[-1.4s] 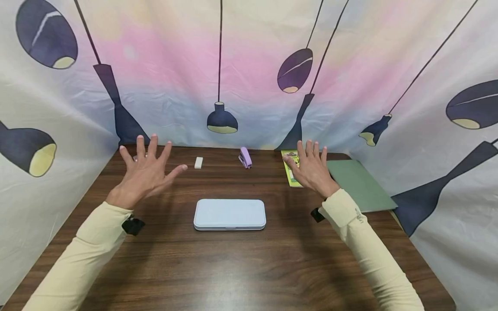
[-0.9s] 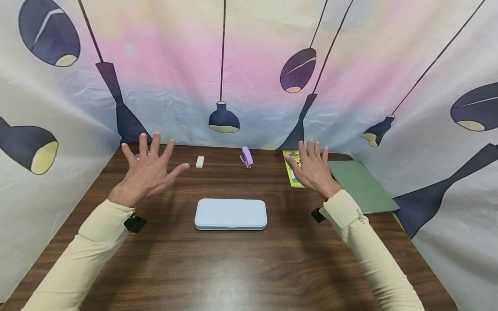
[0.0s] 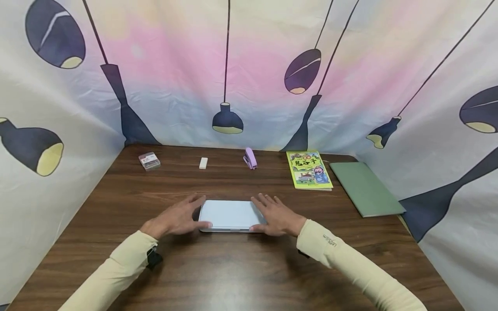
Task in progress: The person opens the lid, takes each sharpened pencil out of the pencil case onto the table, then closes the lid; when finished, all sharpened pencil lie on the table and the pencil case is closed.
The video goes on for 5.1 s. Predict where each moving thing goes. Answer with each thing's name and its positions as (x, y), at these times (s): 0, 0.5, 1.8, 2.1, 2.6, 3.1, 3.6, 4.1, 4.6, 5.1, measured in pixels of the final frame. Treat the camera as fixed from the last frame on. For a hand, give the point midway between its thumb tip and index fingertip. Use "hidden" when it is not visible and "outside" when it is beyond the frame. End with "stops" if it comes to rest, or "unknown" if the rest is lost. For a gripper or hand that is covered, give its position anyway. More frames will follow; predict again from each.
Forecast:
light blue pencil case: (230, 215) (231, 216) (233, 215) (233, 215) (234, 215) (234, 215) (235, 215) (237, 205) stops
right hand: (245, 212) (241, 218) (238, 221) (238, 221) (238, 221) (239, 219) (249, 199) (257, 176) (257, 175) (252, 186)

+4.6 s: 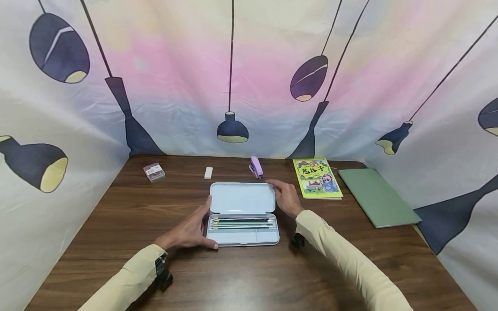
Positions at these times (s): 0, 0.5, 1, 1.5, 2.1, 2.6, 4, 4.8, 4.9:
green pencil: hidden hidden hidden (243, 223) (292, 207) (310, 218) (312, 223) stops
right hand: (264, 184) (259, 196) (254, 228) (257, 222) (301, 212) (322, 220) (257, 227) (261, 225) (260, 221)

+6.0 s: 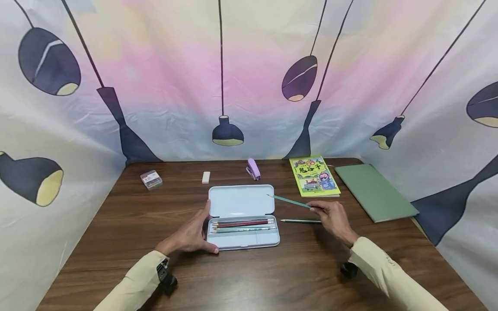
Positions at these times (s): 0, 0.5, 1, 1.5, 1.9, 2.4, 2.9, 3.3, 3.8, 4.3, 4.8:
green pencil: (294, 203) (314, 215) (316, 227) stops
green pencil: hidden hidden hidden hidden hidden hidden hidden hidden hidden (240, 221) (257, 209)
right hand: (303, 207) (325, 221) (329, 228) (322, 227) (293, 212) (261, 214) (253, 229) (253, 229) (255, 229) (258, 221) (271, 213)

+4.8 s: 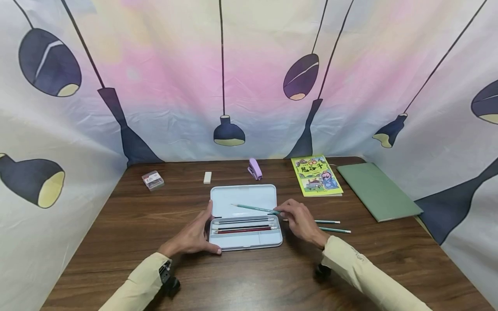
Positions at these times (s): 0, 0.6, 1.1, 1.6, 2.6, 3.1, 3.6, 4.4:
green pencil: (260, 209) (299, 212) (320, 223) (321, 233) (315, 233) stops
right hand: (274, 213) (311, 218) (332, 229) (336, 236) (292, 217) (260, 226) stops

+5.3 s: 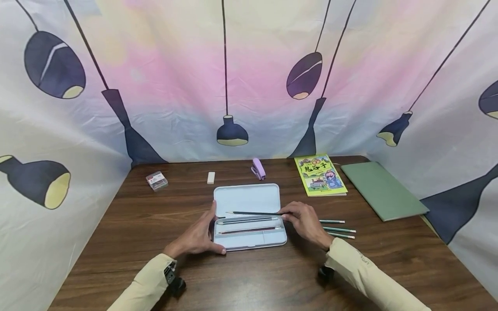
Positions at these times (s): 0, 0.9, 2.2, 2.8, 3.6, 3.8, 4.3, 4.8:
black pencil: (257, 213) (301, 216) (318, 238) stops
red pencil: (248, 230) (248, 230) (248, 230) (248, 230) (248, 230) (248, 230) (249, 229) (255, 216)
right hand: (275, 216) (313, 222) (334, 240) (285, 222) (259, 230) (258, 231) (262, 228) (273, 217)

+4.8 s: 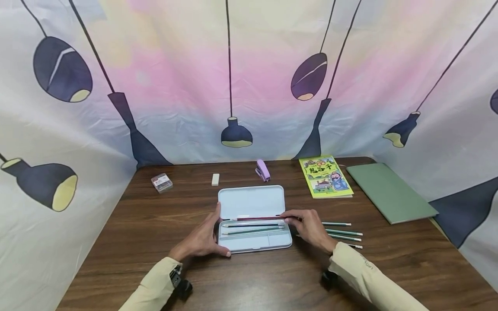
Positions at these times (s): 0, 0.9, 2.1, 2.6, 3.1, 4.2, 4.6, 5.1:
red pencil: (260, 219) (327, 230) (327, 249) (336, 249) stops
green pencil: (252, 231) (252, 231) (252, 231) (252, 231) (252, 231) (253, 231) (256, 218) (267, 211)
right hand: (278, 219) (339, 235) (345, 254) (325, 234) (271, 225) (266, 230) (270, 221) (283, 218)

